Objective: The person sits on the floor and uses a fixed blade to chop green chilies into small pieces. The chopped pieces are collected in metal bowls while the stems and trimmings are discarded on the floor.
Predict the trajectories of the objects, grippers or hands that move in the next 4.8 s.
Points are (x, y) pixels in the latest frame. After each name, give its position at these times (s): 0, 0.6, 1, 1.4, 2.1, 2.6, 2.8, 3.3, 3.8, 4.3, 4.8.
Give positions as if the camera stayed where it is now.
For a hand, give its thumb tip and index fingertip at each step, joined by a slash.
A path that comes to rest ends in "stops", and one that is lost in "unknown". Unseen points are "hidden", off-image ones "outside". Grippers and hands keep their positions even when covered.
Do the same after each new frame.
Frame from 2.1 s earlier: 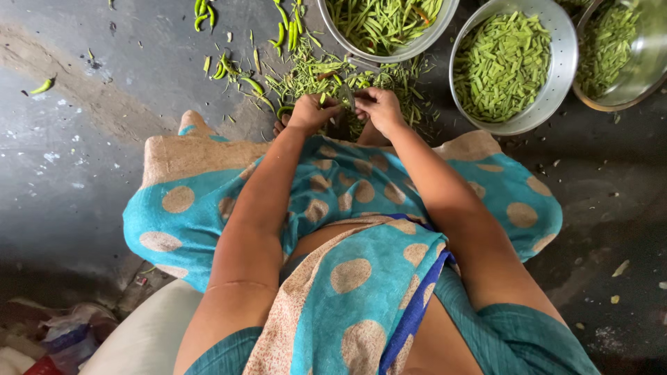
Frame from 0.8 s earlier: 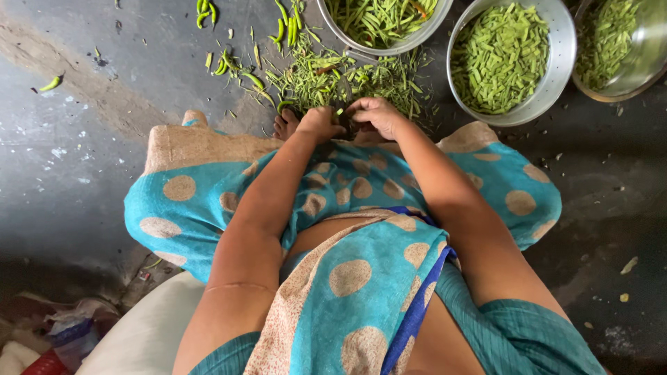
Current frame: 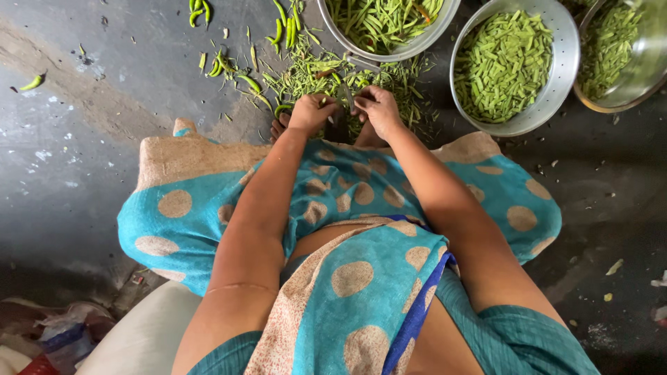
handful of green bean pods: (336, 102) (337, 92) (284, 79) (335, 102) (333, 96) (321, 98) (337, 99) (337, 96) (310, 92) (338, 109) (345, 105)
left hand: (336, 108)/(333, 102) (335, 95)/(334, 90) (286, 84)/(293, 79) (334, 108)/(333, 102) (322, 89)/(322, 88) (331, 103)/(324, 98) (335, 103)/(331, 99) (335, 98)/(334, 91) (319, 97)/(316, 91) (343, 121)/(334, 118) (344, 113)/(342, 109)
right hand: (355, 99)/(355, 99) (355, 92)/(355, 87) (397, 75)/(394, 75) (350, 107)/(350, 99) (353, 88)/(355, 85) (368, 104)/(367, 97) (354, 110)/(354, 97) (354, 97)/(349, 91) (465, 49)/(459, 46) (343, 114)/(342, 111) (359, 106)/(359, 106)

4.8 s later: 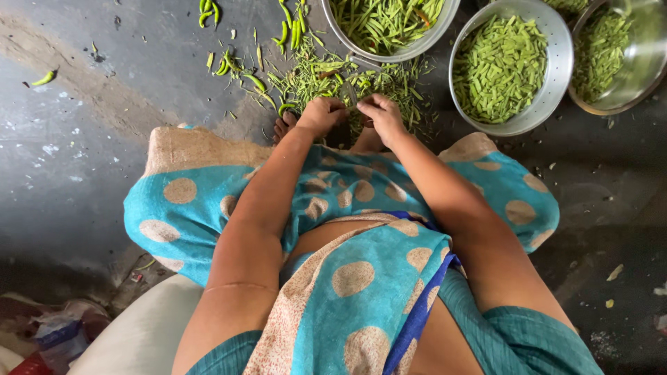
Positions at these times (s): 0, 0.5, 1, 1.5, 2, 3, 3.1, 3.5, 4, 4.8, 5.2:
handful of green bean pods: (347, 105) (337, 101) (335, 105) (333, 110) (332, 105) (324, 121) (325, 119) (339, 117) (336, 108) (334, 109) (343, 101)
left hand: (346, 114)/(345, 109) (336, 103)/(336, 98) (315, 101)/(305, 105) (335, 111)/(330, 106) (332, 104)/(327, 102) (322, 124)/(316, 124) (320, 128)/(319, 121) (333, 122)/(332, 115) (333, 109)/(331, 106) (330, 109)/(326, 104) (342, 105)/(340, 100)
right hand: (361, 106)/(361, 107) (357, 104)/(356, 100) (363, 88)/(366, 89) (346, 110)/(345, 105) (338, 102)/(338, 99) (330, 123)/(329, 118) (331, 124)/(330, 117) (353, 120)/(355, 115) (350, 109)/(351, 108) (352, 112)/(352, 107) (356, 109)/(355, 103)

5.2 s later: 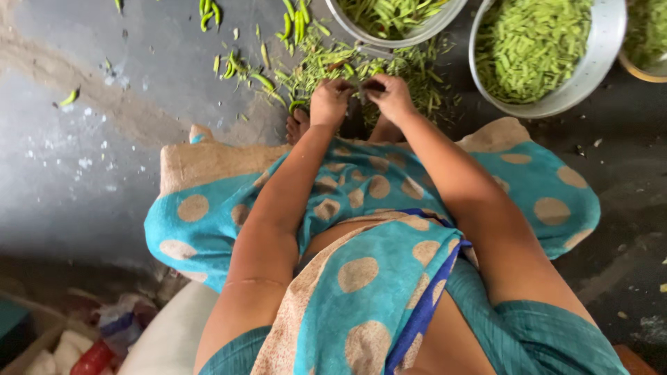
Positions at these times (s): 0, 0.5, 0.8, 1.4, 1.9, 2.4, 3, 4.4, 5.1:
handful of green bean pods: (352, 87) (342, 73) (341, 69) (336, 66) (358, 100) (351, 97) (344, 94) (334, 96) (335, 96)
left hand: (350, 91)/(348, 87) (337, 82)/(339, 77) (335, 80)/(340, 72) (332, 72)/(337, 67) (355, 102)/(354, 104) (344, 101)/(341, 97) (335, 93)/(331, 91) (332, 99)/(330, 96) (332, 98)/(330, 96)
right hand: (367, 95)/(365, 89) (389, 84)/(386, 83) (352, 121)/(350, 117) (366, 103)/(361, 104) (370, 91)/(370, 91) (362, 98)/(364, 92) (352, 95)/(355, 93) (342, 93)/(344, 89) (345, 97)/(346, 92)

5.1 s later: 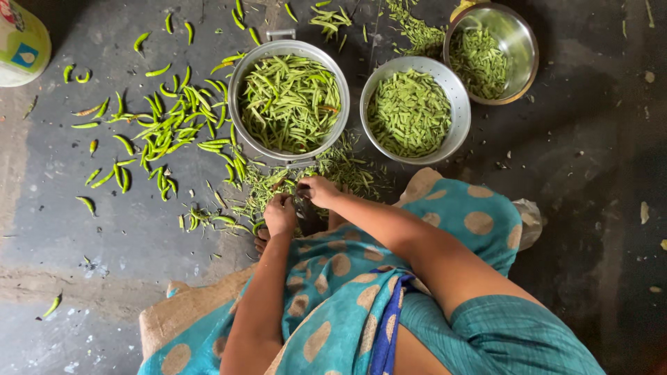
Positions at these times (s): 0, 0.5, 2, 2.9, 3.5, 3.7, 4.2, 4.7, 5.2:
handful of green bean pods: (292, 196) hidden (303, 198) (302, 183) (299, 183) (274, 179) (306, 186) (302, 184) (278, 190)
left hand: (290, 199)/(288, 197) (285, 202)/(283, 200) (294, 195)/(297, 192) (297, 189)/(297, 186) (291, 182)/(290, 182) (280, 182)/(277, 180) (303, 192)/(304, 187) (297, 186)/(295, 186) (283, 188)/(277, 190)
right hand: (300, 193)/(300, 190) (297, 192)/(301, 193) (316, 202)/(316, 200) (311, 184)/(308, 178) (306, 180)/(306, 176) (316, 163)/(316, 162) (318, 182)/(316, 181) (314, 182)/(314, 178) (326, 161)/(322, 163)

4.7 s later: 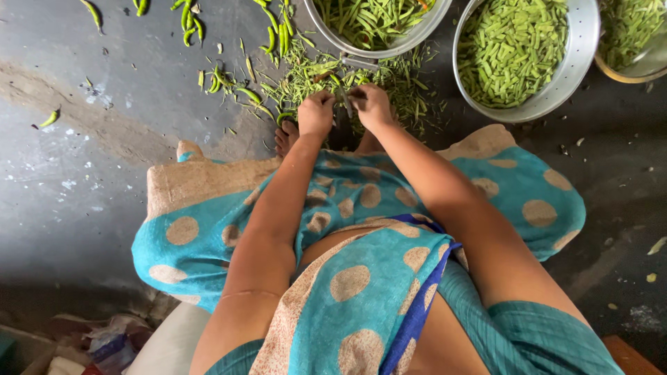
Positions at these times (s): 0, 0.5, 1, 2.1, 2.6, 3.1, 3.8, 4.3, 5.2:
handful of green bean pods: (339, 98) (310, 95) hidden hidden hidden hidden hidden hidden hidden
small bunch of green pods: hidden hidden (323, 118) (258, 80) (320, 104) (335, 117) (334, 105) (324, 113) (295, 89)
left hand: (333, 99)/(330, 97) (316, 95)/(308, 94) (319, 89)/(334, 102) (248, 60)/(261, 58) (310, 84)/(324, 75) (334, 121)/(335, 106) (330, 111)/(327, 108) (321, 117)/(322, 114) (297, 95)/(302, 91)
right hand: (351, 100)/(353, 95) (379, 82)/(374, 83) (347, 113)/(343, 107) (361, 111)/(362, 113) (335, 124)/(333, 120) (345, 125)/(345, 122) (352, 105)/(349, 102) (357, 110)/(356, 105) (378, 80)/(376, 81)

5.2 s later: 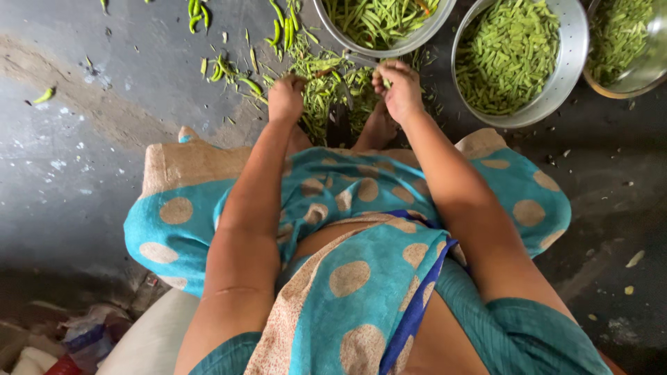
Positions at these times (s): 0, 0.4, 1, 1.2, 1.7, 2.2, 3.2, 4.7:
small bunch of green pods: (299, 81) (340, 101) hidden hidden hidden hidden hidden hidden
left hand: (302, 87)/(306, 84) (335, 102)/(336, 100) (293, 74)/(296, 69) (324, 71)/(321, 65) outside outside outside outside
right hand: (383, 75)/(381, 76) (351, 103)/(349, 96) (376, 68)/(375, 68) (389, 71)/(386, 73) (429, 72)/(433, 68) (478, 72)/(496, 53) (453, 114)/(461, 99) (473, 134)/(481, 119)

